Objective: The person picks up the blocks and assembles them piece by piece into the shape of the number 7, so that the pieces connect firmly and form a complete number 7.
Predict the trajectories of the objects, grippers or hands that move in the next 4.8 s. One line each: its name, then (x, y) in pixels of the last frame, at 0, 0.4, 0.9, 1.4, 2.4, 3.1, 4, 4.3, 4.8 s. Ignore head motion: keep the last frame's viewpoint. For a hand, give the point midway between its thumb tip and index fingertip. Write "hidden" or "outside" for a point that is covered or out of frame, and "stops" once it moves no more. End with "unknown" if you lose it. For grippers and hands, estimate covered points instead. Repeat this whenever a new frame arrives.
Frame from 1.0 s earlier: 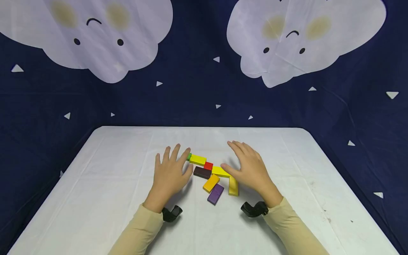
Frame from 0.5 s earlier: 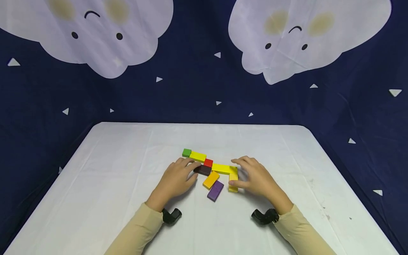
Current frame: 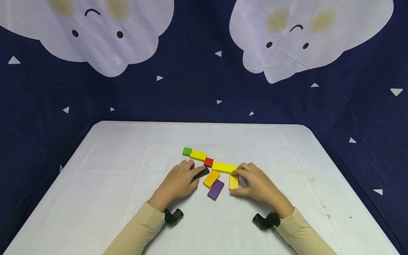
dark brown block: (201, 174) (198, 179) (196, 180) (195, 181) (196, 181) hidden (195, 181) (194, 180) (193, 176)
pale yellow block: (234, 182) (234, 183) (233, 184) (233, 185) (245, 196) stops
left hand: (202, 174) (200, 182) stops
right hand: (231, 185) (232, 185) (232, 186) (232, 187) (242, 198) (242, 197) (243, 200) stops

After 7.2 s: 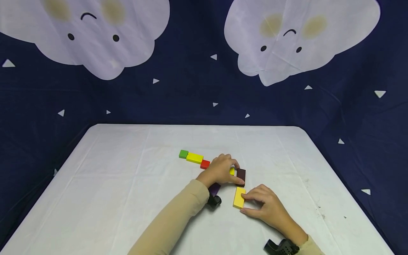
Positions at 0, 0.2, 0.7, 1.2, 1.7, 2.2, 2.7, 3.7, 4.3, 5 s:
left hand: (242, 177) (241, 178) (241, 180) (242, 180) (242, 180) (242, 180) (240, 180) (233, 187) (236, 196) (238, 201)
right hand: (242, 204) (242, 205) (242, 204) (242, 204) (242, 204) (242, 204) (243, 205) (253, 193) (255, 191) (254, 181)

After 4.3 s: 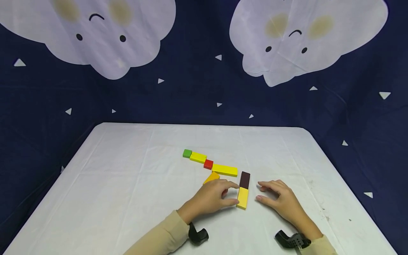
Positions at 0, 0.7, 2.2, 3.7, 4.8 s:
left hand: (240, 196) (242, 201) (242, 202) (220, 195) (219, 196)
right hand: (258, 191) (258, 182) (248, 178) (245, 185) (245, 186)

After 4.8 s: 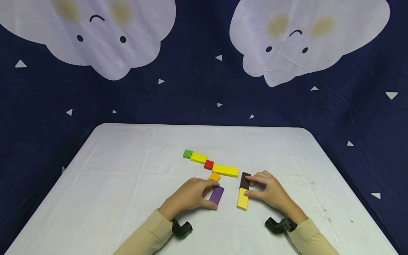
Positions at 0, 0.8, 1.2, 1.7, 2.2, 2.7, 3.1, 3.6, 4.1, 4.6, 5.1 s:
purple block: (216, 196) (215, 199) (215, 200) (215, 199) (217, 185) (222, 166) (226, 160) (231, 157) (239, 158) (243, 159) (244, 161)
left hand: (219, 197) (216, 200) (216, 201) (215, 201) (217, 187) (222, 167) (226, 160) (232, 158) (239, 159) (244, 160) (245, 161)

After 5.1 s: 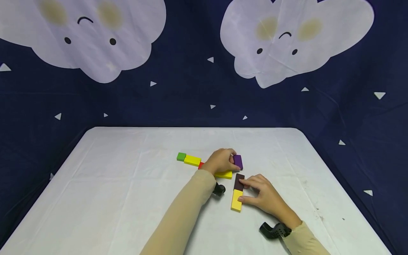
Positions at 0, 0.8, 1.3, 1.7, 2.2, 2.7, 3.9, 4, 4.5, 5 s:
left hand: (238, 162) (243, 163) (243, 164) (243, 165) (243, 166) (243, 166) (237, 164) (235, 164) (221, 161) (209, 167)
right hand: (240, 191) (240, 190) (240, 191) (240, 191) (239, 191) (240, 191) (240, 191) (240, 191) (240, 186) (241, 182)

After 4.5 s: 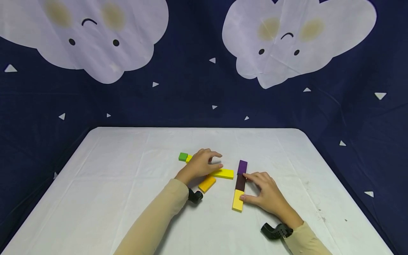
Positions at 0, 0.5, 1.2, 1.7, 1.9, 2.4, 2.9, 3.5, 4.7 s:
long bright yellow block: (222, 174) (222, 174) (222, 174) (222, 174) (222, 174) (222, 174) (222, 174) (222, 174) (224, 164)
left hand: (223, 161) (210, 167) (212, 171) (215, 176) (222, 184) (235, 202) (243, 210) stops
right hand: (242, 186) (242, 182) (242, 183) (245, 179) (247, 177) (246, 167) (237, 165) (228, 168) (225, 164)

